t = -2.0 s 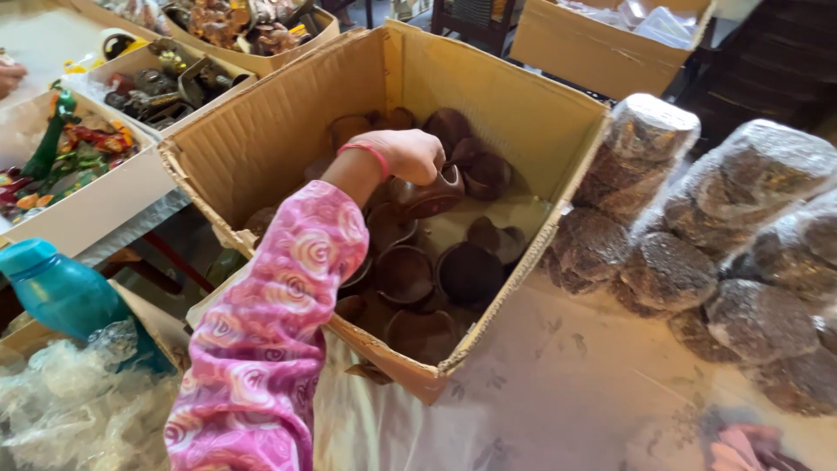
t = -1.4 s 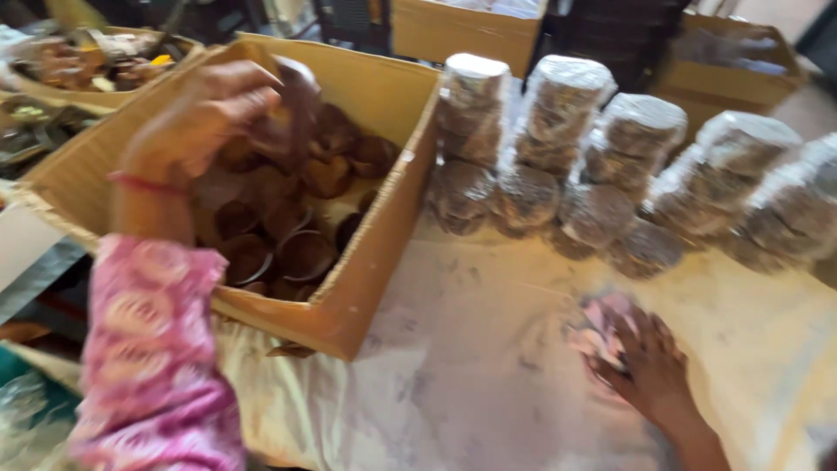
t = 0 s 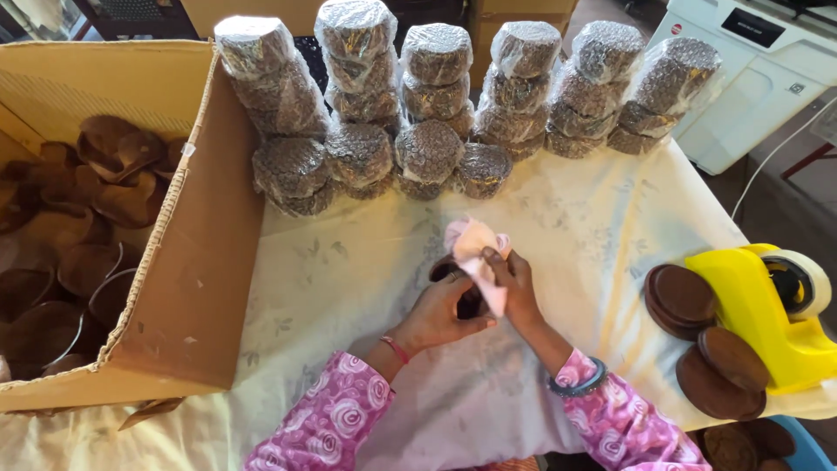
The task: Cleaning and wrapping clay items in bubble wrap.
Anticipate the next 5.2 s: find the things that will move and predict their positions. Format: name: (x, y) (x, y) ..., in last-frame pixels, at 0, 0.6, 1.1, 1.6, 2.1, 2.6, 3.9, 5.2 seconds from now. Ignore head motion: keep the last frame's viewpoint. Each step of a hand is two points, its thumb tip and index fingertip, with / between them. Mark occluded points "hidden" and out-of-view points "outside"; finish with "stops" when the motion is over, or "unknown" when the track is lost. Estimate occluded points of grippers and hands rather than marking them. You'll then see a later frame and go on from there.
dark brown clay bowl: (458, 288) (466, 263) (457, 279) (484, 302) (455, 275) hidden (515, 249) (457, 274)
pink cloth: (477, 256) (445, 274) (483, 268) (496, 267) (479, 273) (475, 294) (505, 243) (477, 262)
left hand: (488, 313)/(485, 291) (472, 319)/(479, 298) (473, 311)/(473, 291) (490, 337)/(490, 321) (458, 307)/(468, 287) (442, 275)/(466, 267) (453, 274)/(464, 258) (438, 269)/(447, 243)
right hand: (490, 254)/(482, 257) (456, 296)/(450, 271) (487, 263)/(487, 257) (507, 255)/(495, 250) (493, 264)/(493, 247) (491, 272)/(482, 269) (490, 282)/(498, 259) (476, 288)/(471, 262)

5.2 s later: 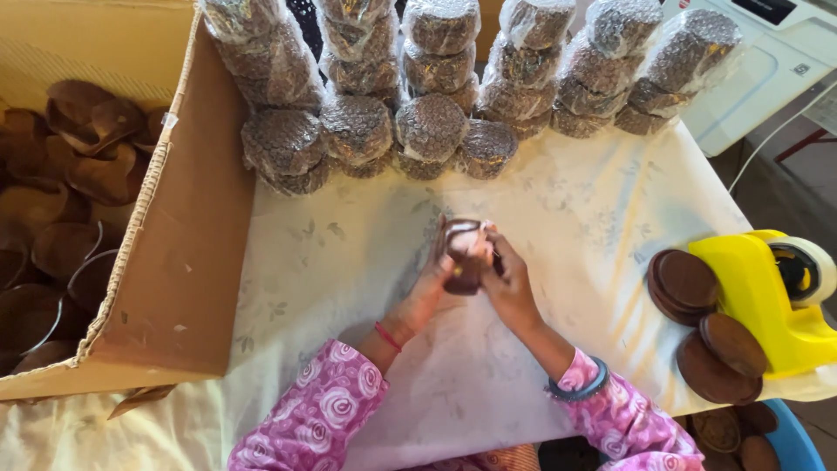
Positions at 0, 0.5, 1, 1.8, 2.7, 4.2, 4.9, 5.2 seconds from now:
dark brown clay bowl: (462, 256) (466, 257) (462, 255) (464, 260) (471, 271) (454, 261) (454, 258) (446, 255)
pink cloth: (481, 245) (489, 248) (479, 268) (485, 252) (496, 248) (470, 272) (451, 298) (455, 290)
left hand: (443, 251)/(451, 224) (452, 259)/(450, 227) (448, 255)/(455, 222) (452, 256)/(467, 231) (472, 276)/(477, 236) (440, 245)/(475, 243) (444, 251)/(460, 228) (439, 248)/(446, 220)
right hand: (480, 271)/(476, 244) (480, 258)/(475, 236) (469, 271)/(470, 241) (478, 278)/(476, 243) (489, 261)/(487, 235) (470, 293)/(459, 261) (471, 307)/(444, 286) (471, 296)/(452, 281)

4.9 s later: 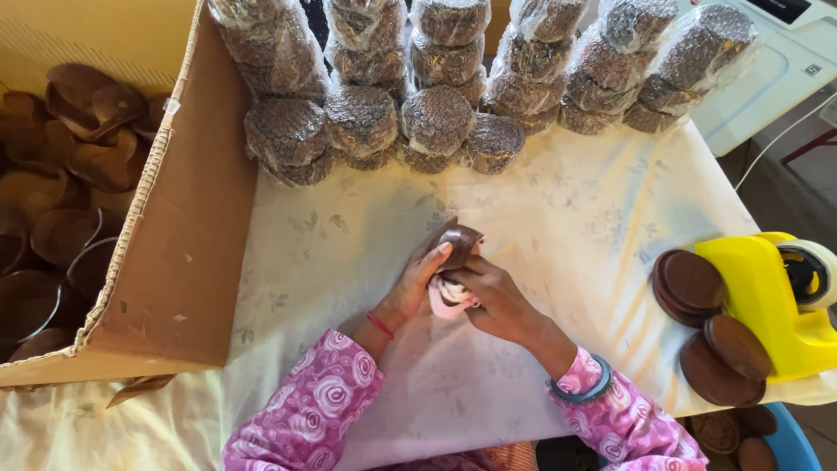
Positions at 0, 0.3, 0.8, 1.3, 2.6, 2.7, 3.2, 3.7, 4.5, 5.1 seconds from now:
dark brown clay bowl: (454, 251) (446, 248) (445, 252) (467, 271) (440, 241) (452, 246) (455, 249) (456, 265) (454, 254) (458, 248)
pink cloth: (450, 292) (455, 284) (507, 261) (498, 254) (507, 250) (497, 254) (496, 253) (481, 238) (505, 247) (466, 281)
left hand: (444, 244)/(460, 221) (439, 241)/(446, 212) (442, 243)/(441, 209) (472, 270)/(470, 225) (423, 236)/(444, 217) (430, 240)/(451, 217) (463, 262)/(457, 215) (478, 290)/(474, 231) (436, 233)/(462, 225) (449, 243)/(455, 213)
right hand: (471, 301)/(443, 280) (470, 290)/(452, 275) (488, 276)/(484, 259) (493, 263)/(490, 231) (493, 258)/(496, 238) (486, 254)/(490, 236) (492, 259)/(490, 233) (477, 261)/(475, 230) (502, 258)/(503, 226) (473, 281)/(462, 244)

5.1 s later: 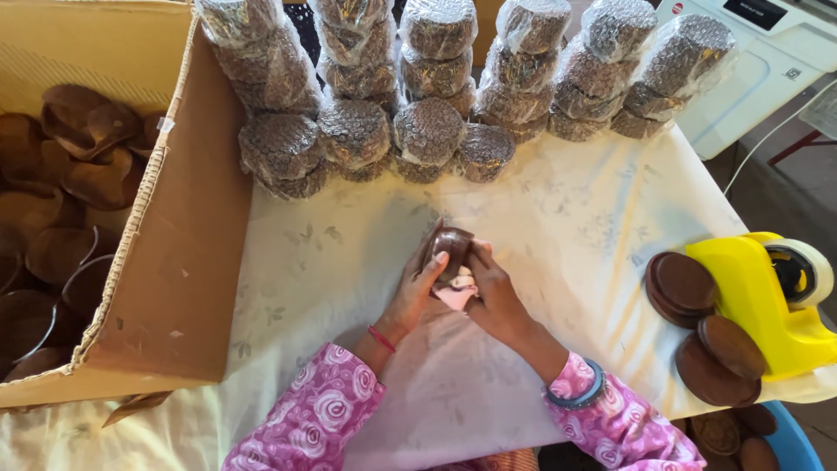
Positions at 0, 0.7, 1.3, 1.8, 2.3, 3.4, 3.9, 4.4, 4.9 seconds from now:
dark brown clay bowl: (450, 255) (453, 258) (450, 266) (460, 275) (466, 277) (449, 263) (456, 275) (463, 269) hidden
pink cloth: (459, 288) (450, 302) (507, 257) (487, 255) (489, 260) (466, 272) (490, 259) (512, 255) (455, 273)
left hand: (441, 251)/(446, 222) (447, 257)/(448, 224) (443, 258)/(445, 231) (474, 290)/(475, 247) (480, 312)/(478, 245) (451, 266)/(439, 217) (443, 267)/(454, 230) (446, 275)/(452, 243) (455, 283)/(451, 261)
right hand: (466, 288)/(454, 252) (465, 303)/(444, 284) (476, 289)/(469, 258) (474, 276)/(486, 238) (484, 275)/(486, 239) (459, 301)/(451, 254) (484, 262)/(485, 246) (512, 247)/(514, 238) (447, 297)/(443, 258)

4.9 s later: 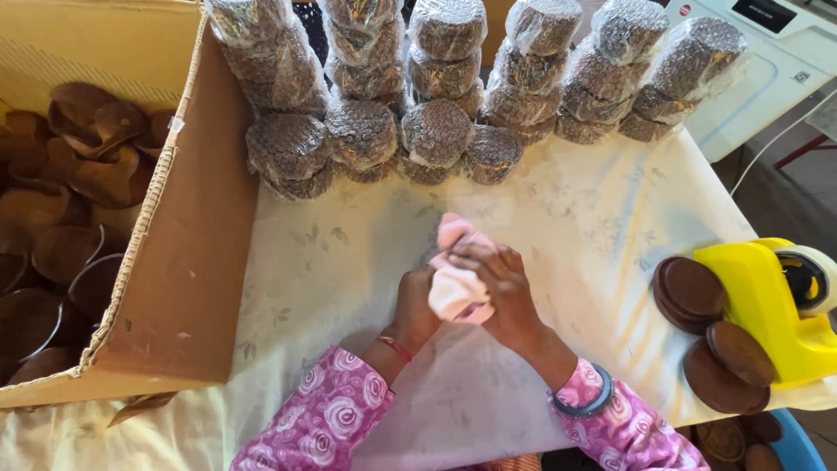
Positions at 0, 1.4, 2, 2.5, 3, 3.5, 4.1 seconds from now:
pink cloth: (460, 276) (499, 252) (495, 263) (509, 253) (506, 260) (497, 261) (496, 262)
left hand: (459, 286)/(455, 264) (453, 284)/(463, 250) (491, 301)/(475, 243) (489, 302)/(474, 246) (484, 303)/(474, 250) (477, 289)/(469, 244) (477, 294)/(472, 245)
right hand: (452, 299)/(449, 260) (491, 277)/(484, 242) (486, 268)/(494, 236) (512, 269)/(512, 245) (503, 256)/(493, 238) (481, 273)/(488, 231) (494, 265)/(497, 244)

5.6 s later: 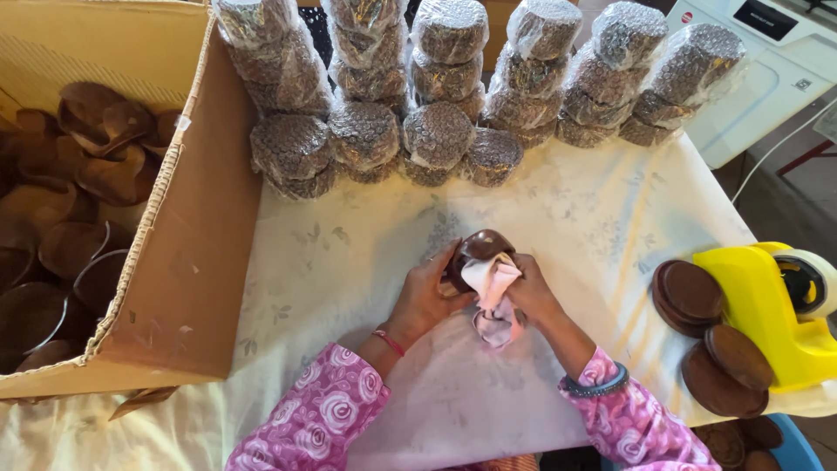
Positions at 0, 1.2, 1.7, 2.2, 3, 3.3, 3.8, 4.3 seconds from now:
dark brown clay bowl: (479, 258) (467, 285) (463, 267) (456, 264) (468, 285) (463, 283) (448, 266) (448, 269)
pink cloth: (493, 293) (487, 281) (517, 263) (499, 267) (476, 243) (470, 250) (488, 236) (464, 229)
left hand: (475, 299)/(461, 241) (491, 325)/(475, 240) (482, 313)/(456, 224) (474, 303)/(448, 219) (484, 320)/(476, 243) (482, 314)/(479, 244) (430, 247)/(449, 235) (456, 268)/(446, 227)
right hand: (490, 277)/(483, 273) (486, 279)/(489, 246) (523, 254)/(529, 220) (508, 306)/(491, 252) (481, 269)/(471, 253) (487, 269)/(473, 256) (491, 263)/(488, 249) (468, 286)/(461, 273)

